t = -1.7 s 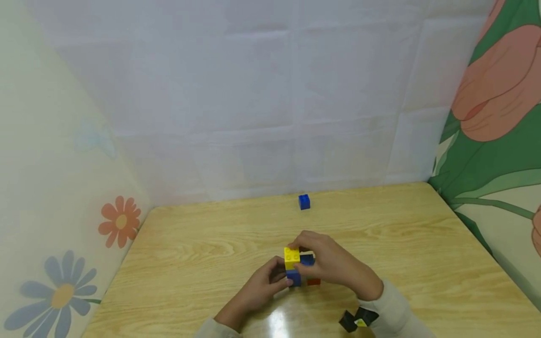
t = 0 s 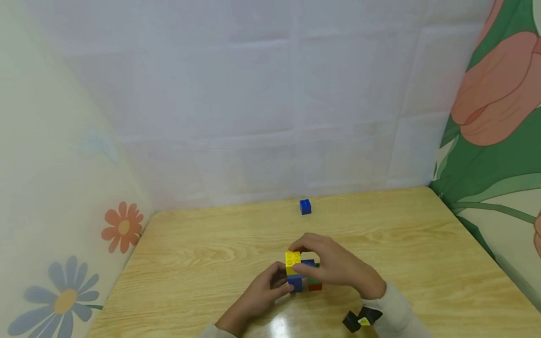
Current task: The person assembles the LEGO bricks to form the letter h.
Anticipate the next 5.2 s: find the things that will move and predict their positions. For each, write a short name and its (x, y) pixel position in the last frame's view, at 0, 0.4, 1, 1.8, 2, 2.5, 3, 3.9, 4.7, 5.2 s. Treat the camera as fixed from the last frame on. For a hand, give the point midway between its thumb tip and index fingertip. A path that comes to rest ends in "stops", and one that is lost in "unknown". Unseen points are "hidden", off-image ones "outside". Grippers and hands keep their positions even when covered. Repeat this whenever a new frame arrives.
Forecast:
right hand: (274, 257) (287, 234) (298, 221) (299, 223) (300, 221) (300, 213) (298, 208) (291, 205) (288, 207) (288, 209)

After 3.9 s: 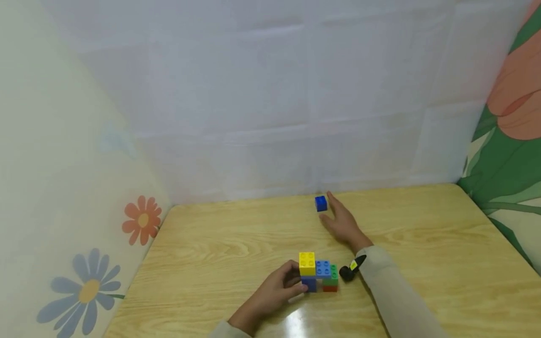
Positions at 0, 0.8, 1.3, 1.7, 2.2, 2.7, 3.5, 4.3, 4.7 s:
small dark blue LEGO brick: (321, 204) (318, 209) (319, 210) (324, 212) (335, 216) (325, 213) (315, 230) (308, 248) (309, 250)
right hand: (306, 202) (302, 204) (303, 206) (308, 207) (319, 212) (310, 209) (299, 226) (290, 242) (290, 245)

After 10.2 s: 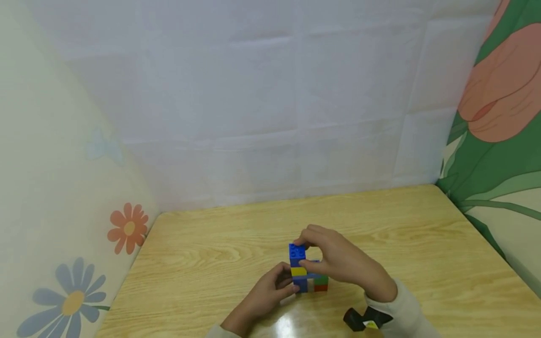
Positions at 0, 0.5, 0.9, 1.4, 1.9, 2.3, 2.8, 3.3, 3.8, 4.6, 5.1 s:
small dark blue LEGO brick: (298, 254) (297, 255) (297, 255) (298, 255) (298, 252) (298, 252) (298, 252) (297, 250) (295, 231) (290, 215) (288, 217)
multicolored LEGO brick assembly: (307, 277) (307, 277) (307, 277) (307, 277) (307, 277) (307, 277) (307, 277) (308, 275) (306, 265) (301, 250) (300, 249)
left hand: (280, 275) (280, 275) (280, 276) (280, 276) (281, 274) (268, 263) (273, 265) (273, 265) (273, 257) (272, 246) (271, 249)
right hand: (279, 256) (279, 256) (279, 257) (278, 255) (283, 247) (300, 252) (302, 269) (301, 267) (298, 258) (292, 241) (291, 239)

